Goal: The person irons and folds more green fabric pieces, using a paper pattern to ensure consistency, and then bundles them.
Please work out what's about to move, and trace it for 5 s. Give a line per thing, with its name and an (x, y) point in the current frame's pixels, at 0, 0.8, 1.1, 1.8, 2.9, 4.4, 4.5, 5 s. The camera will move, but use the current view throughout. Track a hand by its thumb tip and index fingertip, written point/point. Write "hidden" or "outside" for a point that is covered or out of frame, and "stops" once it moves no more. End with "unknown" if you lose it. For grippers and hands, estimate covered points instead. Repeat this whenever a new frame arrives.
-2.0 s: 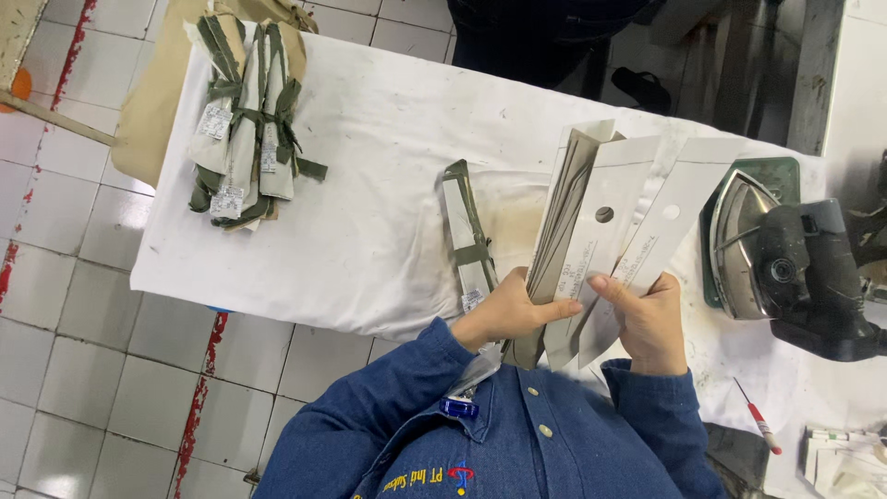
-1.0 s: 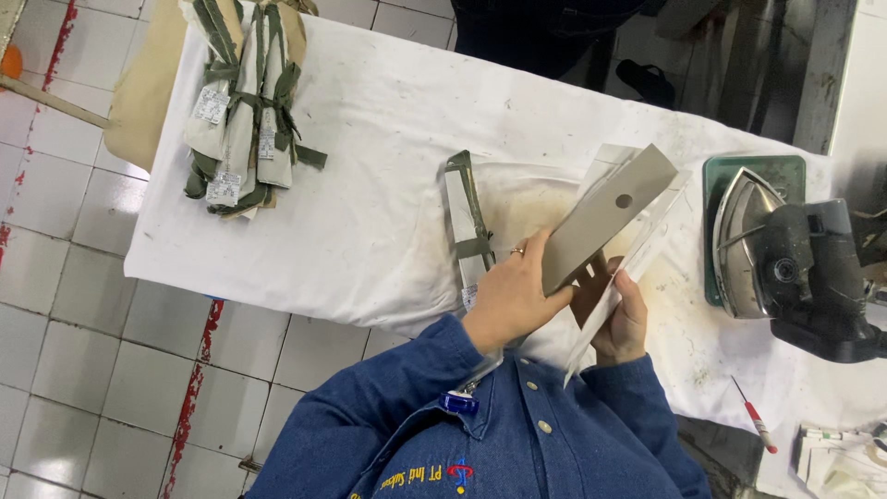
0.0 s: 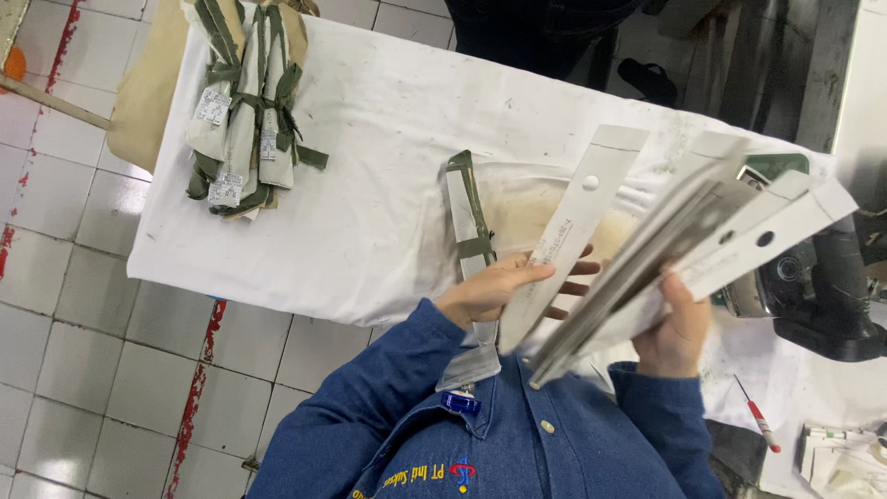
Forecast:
stack of paper patterns: (665, 263) (586, 236) (613, 242) (612, 234) (616, 245) (635, 247) (637, 246) (644, 255)
left hand: (557, 279)/(585, 265) (567, 292)/(592, 277) (576, 296)/(573, 266) (566, 291)/(559, 263) (569, 280)/(556, 271) (575, 292)/(558, 276) (577, 292)/(555, 280) (580, 309)/(570, 290)
right hand: (667, 273)/(665, 268) (719, 297)/(712, 277) (595, 277)/(618, 257) (598, 273)/(614, 249) (623, 304)/(637, 245) (634, 272)/(648, 242) (617, 264)/(641, 238) (642, 269)/(653, 253)

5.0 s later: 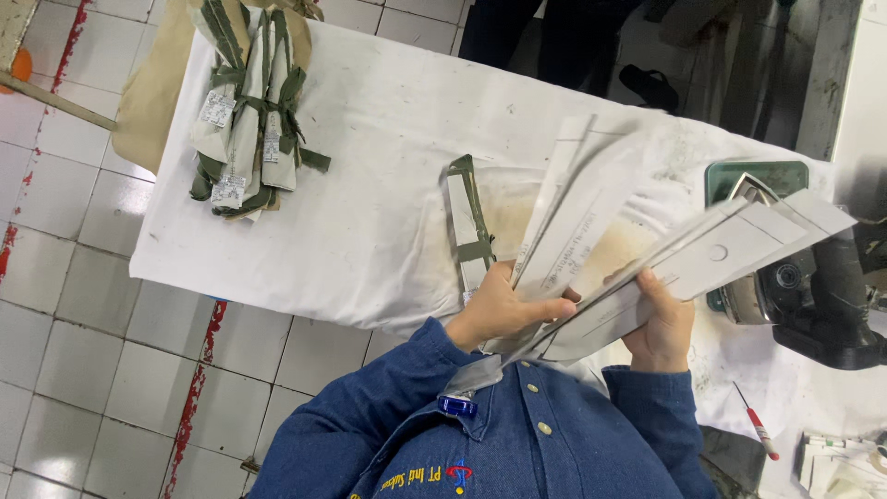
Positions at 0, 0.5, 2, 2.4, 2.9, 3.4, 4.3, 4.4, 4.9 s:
stack of paper patterns: (644, 263) (636, 257) (625, 266) (616, 269) (600, 262) (593, 245) (675, 299) (679, 284) (739, 309)
left hand: (579, 315)/(570, 297) (561, 275)/(556, 279) (569, 280)/(577, 279) (558, 297)/(564, 290) (566, 272)/(535, 268) (554, 255)/(522, 251) (565, 281)/(543, 271) (574, 297)/(552, 279) (533, 256)/(566, 284)
right hand: (642, 277)/(653, 261) (622, 292)/(638, 255) (613, 269)/(636, 256) (610, 274)/(623, 257) (578, 284)/(603, 262) (660, 313)/(656, 265) (671, 317)/(691, 287) (638, 313)/(656, 288) (700, 309)/(693, 297)

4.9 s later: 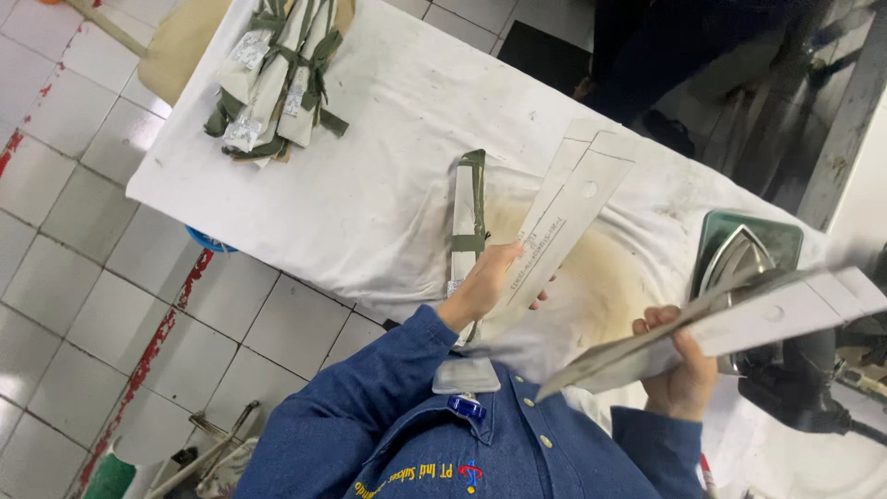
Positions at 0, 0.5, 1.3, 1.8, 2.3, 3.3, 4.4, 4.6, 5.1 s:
stack of paper patterns: (714, 330) (651, 288) (367, 183) outside (355, 57) (363, 71) stops
single paper pattern with hole: (554, 222) (552, 283) (577, 253) stops
bundle of green and white fabric pieces: (468, 236) (468, 236) (468, 236) (468, 236) (468, 236) (555, 256) (546, 272) (543, 276) (541, 280)
green fabric tie strip: (468, 243) (468, 243) hidden hidden hidden (554, 264) (541, 259) (535, 266) (542, 273)
left hand: (528, 246)/(553, 280) (557, 285)/(554, 277) (381, 251)/(399, 246) (267, 168)/(259, 146) (256, 180)/(258, 169) (523, 275)/(526, 250) (537, 276)/(534, 267) (534, 280)/(530, 274) (531, 288)/(529, 280)
right hand: (676, 331)/(672, 318) (608, 301)/(620, 286) (353, 213)/(390, 176) (333, 45)/(353, 12) (356, 110)/(378, 75) (529, 307)/(534, 282) (547, 267)/(552, 270) (544, 274)/(547, 273) (549, 282)/(547, 270)

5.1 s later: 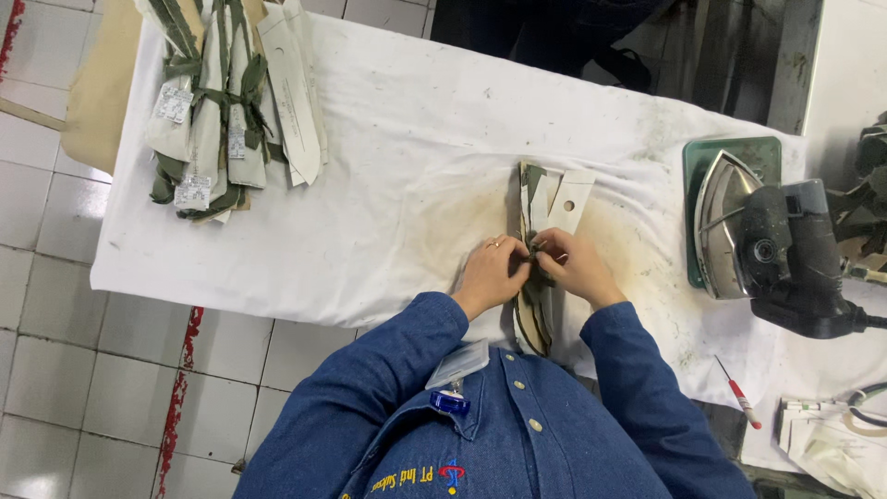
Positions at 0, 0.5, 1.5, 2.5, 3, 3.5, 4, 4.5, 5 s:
bundle of green and white fabric pieces: (534, 259) (532, 259) (525, 262) (523, 262) (513, 256) (506, 259) (494, 181) (512, 183) (512, 183)
green fabric tie strip: (534, 255) (528, 263) (523, 270) (496, 263) (581, 271) stops
small printed label: hidden hidden (530, 219) (591, 302) (537, 317) (547, 305) (603, 258) (514, 270) (365, 270)
left hand: (527, 273)/(523, 265) (526, 282)/(522, 271) (515, 293)/(523, 253) (420, 254)/(401, 244) (530, 278)/(501, 231) (523, 278)/(510, 220) (513, 200)/(500, 149) (519, 278)/(513, 252) (352, 288)/(352, 276)
right hand: (542, 261)/(537, 250) (533, 242)/(540, 252) (551, 284)/(544, 251) (568, 300)/(593, 288) (520, 328)/(530, 313) (534, 299)/(526, 295) (599, 267)/(615, 238) (527, 281)/(539, 256) (396, 255)/(390, 253)

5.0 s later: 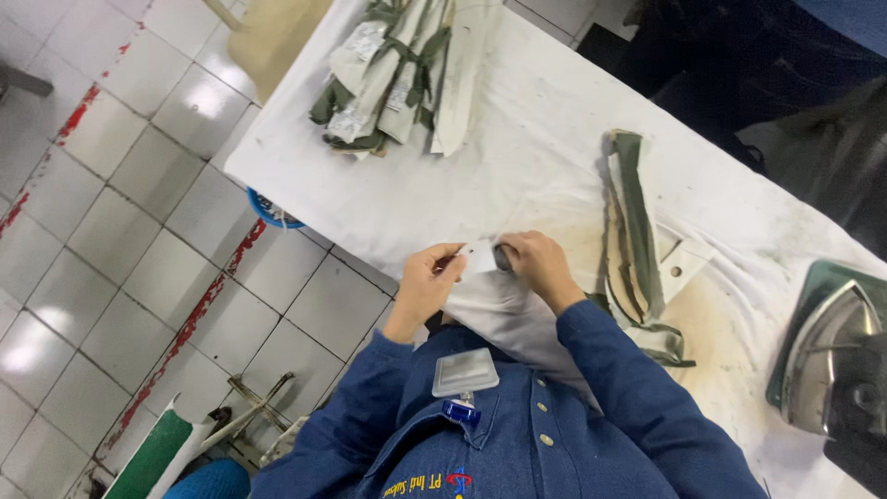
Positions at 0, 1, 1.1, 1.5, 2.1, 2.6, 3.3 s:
bundle of green and white fabric pieces: (631, 229) (631, 229) (631, 229) (631, 229) (631, 229) (631, 229) (582, 215)
green fabric tie strip: (610, 313) (610, 313) (610, 313) (610, 313) (610, 313) (604, 305) (320, 181)
small printed label: (478, 255) (695, 352) (700, 353) (678, 355) (638, 331) (577, 323) hidden
left hand: (468, 266)/(470, 255) (689, 368)/(690, 355) (695, 370)/(697, 357) (671, 354)/(686, 346) (636, 330)/(637, 323) (500, 236)/(499, 232) (488, 295)/(507, 282)
right hand: (506, 254)/(501, 249) (698, 362)/(707, 365) (699, 363)/(705, 365) (674, 353)/(675, 354) (643, 333)/(636, 338) (564, 329)/(562, 333) (413, 232)/(398, 241)

